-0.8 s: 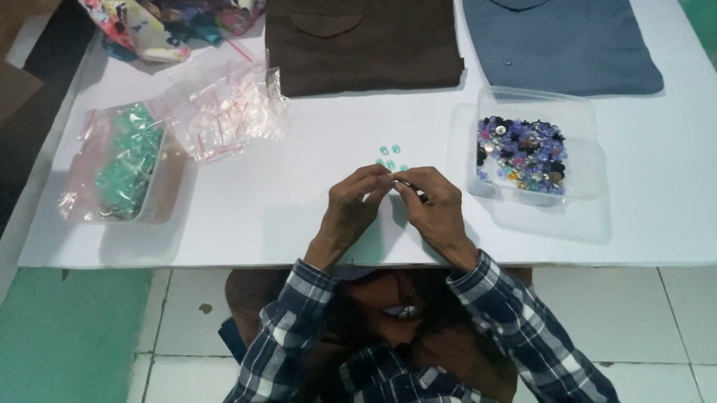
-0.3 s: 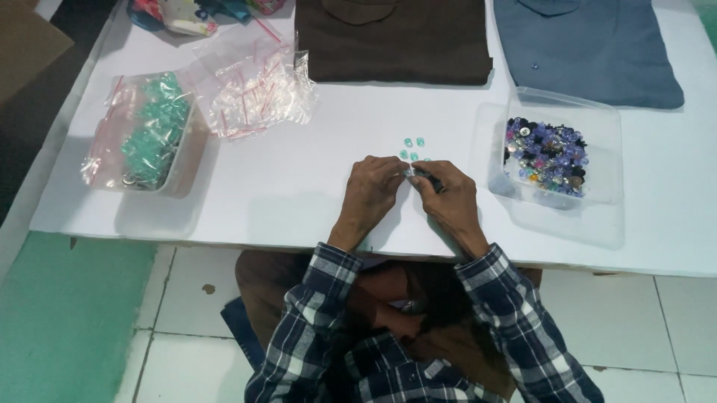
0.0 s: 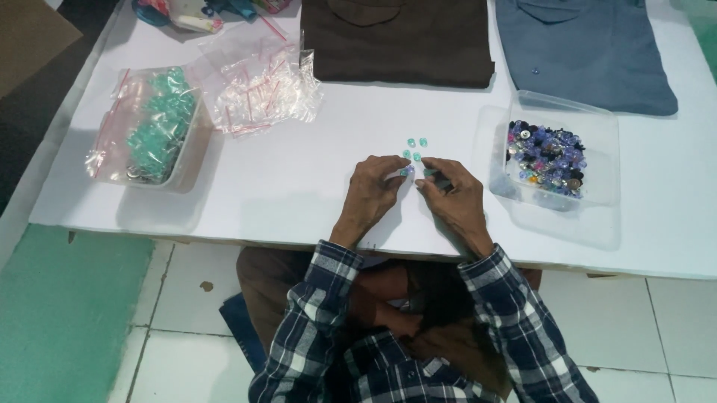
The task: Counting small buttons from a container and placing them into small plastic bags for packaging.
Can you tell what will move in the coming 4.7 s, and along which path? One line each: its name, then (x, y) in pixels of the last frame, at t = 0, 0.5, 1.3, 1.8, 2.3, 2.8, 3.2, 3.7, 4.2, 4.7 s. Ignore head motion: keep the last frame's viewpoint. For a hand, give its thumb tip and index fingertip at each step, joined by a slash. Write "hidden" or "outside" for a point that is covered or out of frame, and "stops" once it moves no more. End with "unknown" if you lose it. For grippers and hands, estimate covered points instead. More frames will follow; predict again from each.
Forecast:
small teal button: (409, 170) (417, 171) (425, 173) stops
left hand: (402, 177)/(410, 165) (400, 178)/(408, 163) (411, 168)/(412, 156) (526, 163)/(543, 164) (515, 165)/(518, 164) (536, 151)/(551, 142) (518, 143)/(570, 106) (535, 139)/(564, 102) (530, 143)/(564, 101) (529, 144)/(563, 102)
right hand: (418, 180)/(424, 159) (420, 179)/(417, 162) (428, 170)/(428, 164) (586, 147)/(576, 136) (565, 184)/(552, 177) (579, 162)/(566, 162) (513, 174)/(526, 171) (530, 166)/(539, 174) (541, 171)/(519, 167) (509, 179)/(530, 186)

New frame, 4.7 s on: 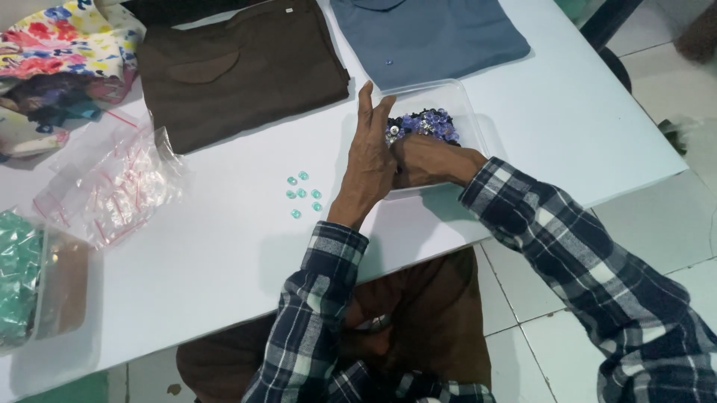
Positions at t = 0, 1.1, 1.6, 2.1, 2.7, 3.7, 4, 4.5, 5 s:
small teal button: (296, 214) (296, 214) (296, 214) (296, 214) (296, 214) (296, 214) (296, 214) (294, 203) (297, 197)
small teal button: hidden hidden hidden (419, 131) (406, 131) (318, 226) (305, 221) (302, 210) (299, 199)
left hand: (391, 143)/(396, 97) (392, 170)/(400, 171) (395, 162)/(403, 154) (415, 135)/(418, 122) (394, 132)/(394, 123) (280, 235)/(280, 227) (296, 226)/(297, 218) (294, 217)/(284, 182) (292, 203)/(292, 182)
right hand: (388, 183)/(411, 181) (415, 151)/(408, 142) (416, 155)/(411, 150) (426, 135)/(414, 120) (411, 121)/(404, 128) (322, 230)/(317, 222) (311, 222)/(305, 215) (295, 214)/(303, 175) (291, 210)/(283, 181)

